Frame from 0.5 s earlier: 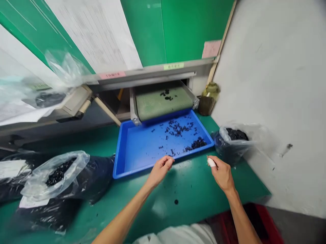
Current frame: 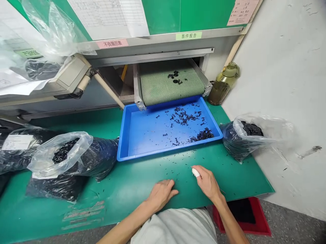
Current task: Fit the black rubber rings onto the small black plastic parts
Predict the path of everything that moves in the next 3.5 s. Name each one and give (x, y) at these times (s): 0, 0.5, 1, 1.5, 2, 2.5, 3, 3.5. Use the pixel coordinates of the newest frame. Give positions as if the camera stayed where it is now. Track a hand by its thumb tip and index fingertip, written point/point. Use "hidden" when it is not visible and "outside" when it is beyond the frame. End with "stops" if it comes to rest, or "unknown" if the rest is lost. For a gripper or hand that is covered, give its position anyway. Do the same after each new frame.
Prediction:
thin white pick tool: hidden hidden hidden (206, 183) (200, 183) (200, 184) (196, 175) (196, 170)
small round black part: hidden hidden hidden (154, 180) (156, 170) (149, 169) (149, 172) (152, 168)
left hand: (178, 190)/(173, 189) (168, 176)/(169, 180) (162, 174)/(170, 173) (148, 180)/(159, 180) (152, 168)/(159, 167) (144, 166)/(155, 167) (142, 169)/(151, 169) (147, 167)/(152, 167)
right hand: (198, 172)/(191, 168) (193, 174)/(187, 170) (185, 178)/(177, 174) (175, 180)/(162, 177) (169, 176)/(161, 173) (171, 173)/(163, 171) (169, 173)/(155, 171) (165, 169)/(156, 169)

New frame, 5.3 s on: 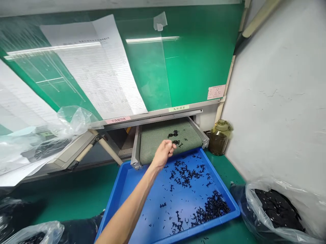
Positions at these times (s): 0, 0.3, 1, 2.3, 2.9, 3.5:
small round black part: (175, 142) (172, 189) outside outside outside outside
left hand: (173, 142)/(173, 145) (172, 192)/(173, 185) outside outside outside outside

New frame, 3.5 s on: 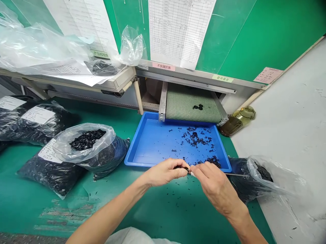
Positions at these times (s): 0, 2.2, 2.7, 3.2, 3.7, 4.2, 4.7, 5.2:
small round black part: hidden (203, 105) (201, 106) (186, 141) (179, 145) (171, 151) (171, 150) hidden
small round black part: (196, 107) (196, 107) (196, 107) (196, 107) (196, 107) (196, 109) (186, 129) hidden
right hand: (201, 173)/(192, 170) (209, 121)/(203, 119) (202, 112)/(201, 108) (186, 146)/(185, 142) (180, 156)/(179, 159) (200, 113)/(196, 108) (189, 132)/(185, 129) (179, 151)/(176, 151)

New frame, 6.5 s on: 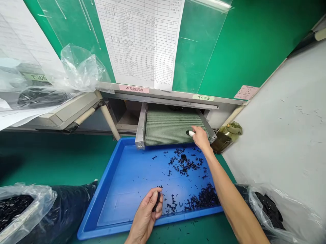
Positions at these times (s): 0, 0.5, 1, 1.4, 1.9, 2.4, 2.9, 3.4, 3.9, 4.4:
small round black part: (188, 132) (172, 175) hidden hidden hidden hidden hidden hidden hidden hidden
left hand: (158, 191)/(161, 192) (157, 189)/(162, 190) (166, 197)/(167, 190) (162, 194)/(162, 194) (159, 188)/(163, 191) (169, 201)/(168, 200) (168, 199)/(167, 193) (163, 186)/(164, 183) unknown
right hand: (194, 135)/(189, 130) (177, 173)/(173, 172) (174, 191)/(165, 185) (183, 156)/(184, 155) (175, 187)/(167, 190) (173, 210)/(168, 205) (170, 197)/(164, 199) (193, 139)/(187, 136) (182, 109)/(183, 109) (170, 166)/(168, 169)

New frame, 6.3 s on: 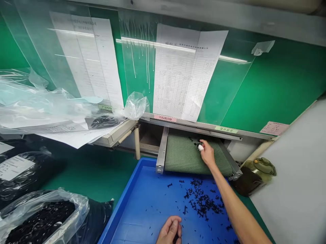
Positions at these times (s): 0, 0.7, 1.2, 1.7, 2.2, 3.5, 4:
left hand: (177, 216)/(181, 220) (186, 227)/(183, 230) (188, 227)/(186, 234) (185, 223)/(185, 224) (183, 222)/(185, 226) outside (196, 239)/(192, 230)
right hand: (201, 149)/(198, 142) (193, 243)/(189, 230) (188, 230)/(184, 229) (208, 174)/(201, 168) (199, 141)/(201, 139) (201, 242)/(192, 232) outside/(222, 242)

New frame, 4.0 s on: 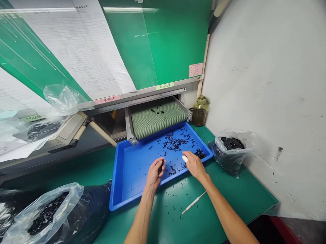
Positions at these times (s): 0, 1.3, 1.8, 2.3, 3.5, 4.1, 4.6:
small round black part: hidden (162, 111) (159, 108) (167, 120) (161, 162) hidden hidden
left hand: (164, 160)/(164, 159) (248, 135)/(250, 136) (159, 112)/(160, 111) (167, 125)/(166, 123) (168, 162)/(167, 162) (153, 111)/(152, 111) (156, 119)/(156, 120)

